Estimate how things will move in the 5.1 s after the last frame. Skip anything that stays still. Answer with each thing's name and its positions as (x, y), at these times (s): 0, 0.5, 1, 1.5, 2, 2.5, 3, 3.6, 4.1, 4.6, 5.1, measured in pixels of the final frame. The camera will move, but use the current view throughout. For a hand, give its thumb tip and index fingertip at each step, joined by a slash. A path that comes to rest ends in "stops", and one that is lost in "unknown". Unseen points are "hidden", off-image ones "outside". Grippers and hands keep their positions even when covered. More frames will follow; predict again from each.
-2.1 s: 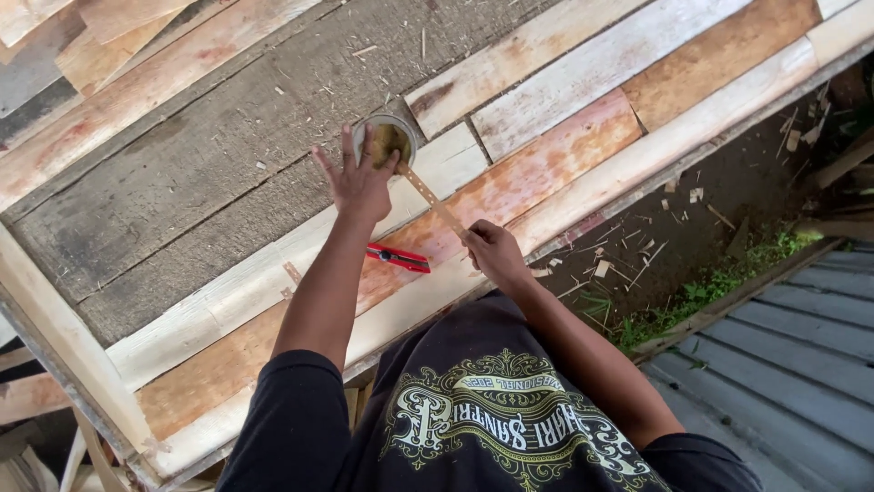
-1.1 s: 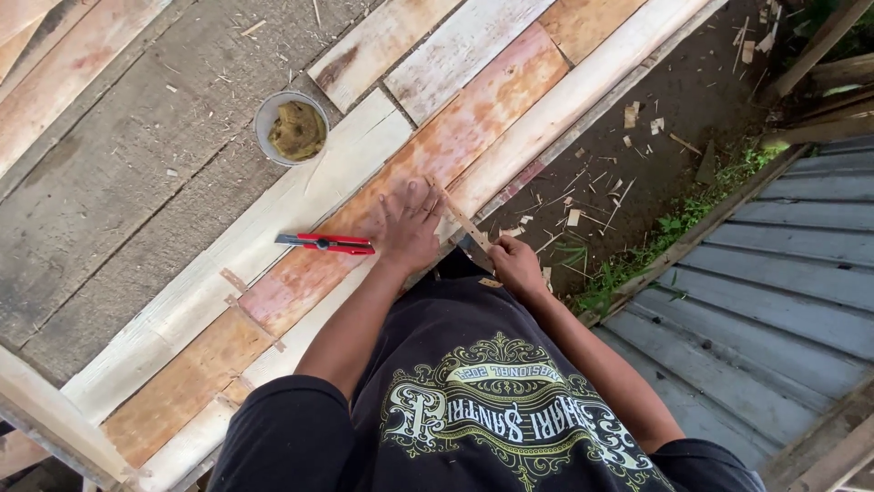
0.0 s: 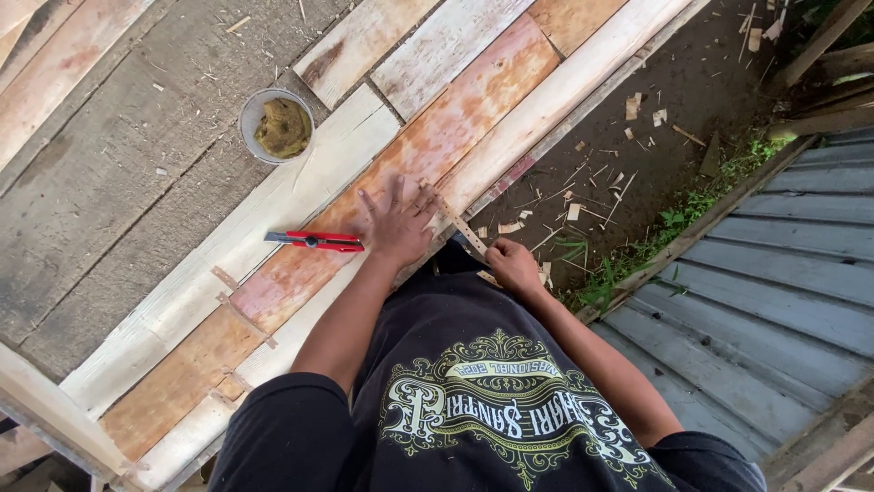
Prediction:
strip of brown perforated paper tape: (467, 232) (472, 230) (472, 233) (473, 232) (479, 214) (458, 217) (457, 218) (445, 146) stops
left hand: (431, 230)/(438, 200) (442, 231)/(446, 200) (457, 257)/(452, 208) (458, 271)/(459, 216) (446, 271)/(461, 213) (441, 239)/(463, 210) (437, 235)/(462, 208) (462, 259)/(449, 214) (410, 191)/(402, 178) (404, 177)/(398, 174) (404, 182)/(402, 178)
right hand: (489, 252)/(484, 258) (498, 250)/(493, 254) (494, 252)/(490, 256) (494, 245)/(490, 251) (499, 206)/(502, 215) (469, 232)/(471, 239) (456, 220)/(458, 232) (440, 198)/(459, 167) stops

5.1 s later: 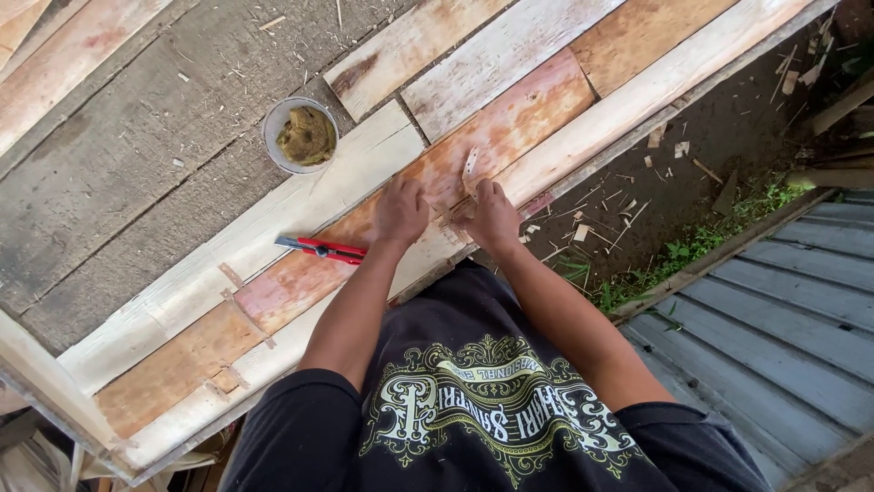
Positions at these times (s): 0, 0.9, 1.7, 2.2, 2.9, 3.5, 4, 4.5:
strip of brown perforated paper tape: (470, 171) (469, 171) (463, 181) (498, 179) (531, 178) (639, 87) (632, 78) (622, 74)
clear plastic cup with yellow-brown sponge: (300, 135) (300, 135) (300, 135) (300, 135) (319, 126) (500, 36) (518, 21) (518, 21)
left hand: (421, 200)/(419, 195) (426, 205)/(420, 182) (444, 205)/(428, 187) (370, 192)/(383, 200) (327, 154)/(328, 161) (494, 68)/(500, 78) (578, 108)/(563, 62) (575, 108)/(560, 64)
right hand: (454, 226)/(479, 195) (451, 230)/(478, 196) (456, 240)/(475, 206) (498, 188)/(494, 191) (529, 201)/(524, 202) (643, 96)/(634, 95) (634, 76)/(629, 75) (626, 79)/(621, 76)

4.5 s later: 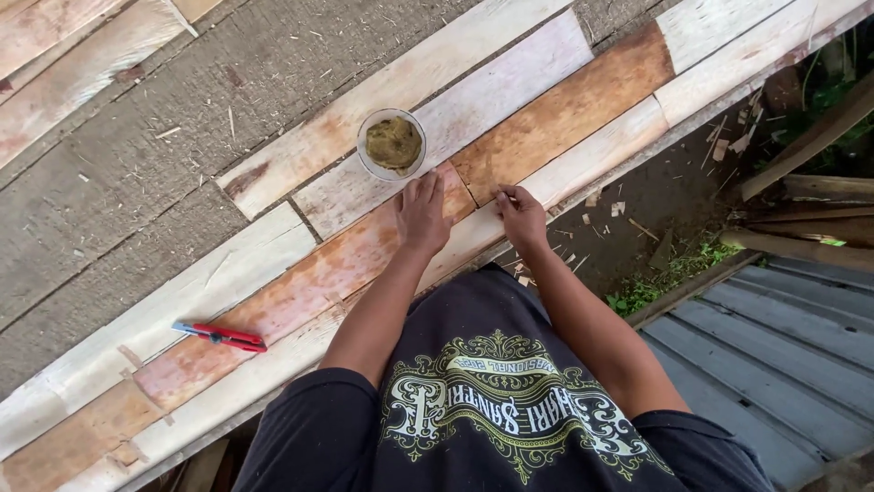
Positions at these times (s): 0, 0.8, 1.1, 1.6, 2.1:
strip of brown perforated paper tape: (496, 189) (485, 183) (488, 182) (484, 182) (402, 153)
left hand: (453, 217)/(439, 177) (457, 226)/(452, 177) (459, 227)/(465, 185) (458, 207)/(456, 196) (408, 159)/(412, 158)
right hand: (498, 194)/(496, 190) (493, 197)/(492, 193) (494, 199)/(492, 196) (498, 183)/(493, 178) (427, 183)/(427, 170)

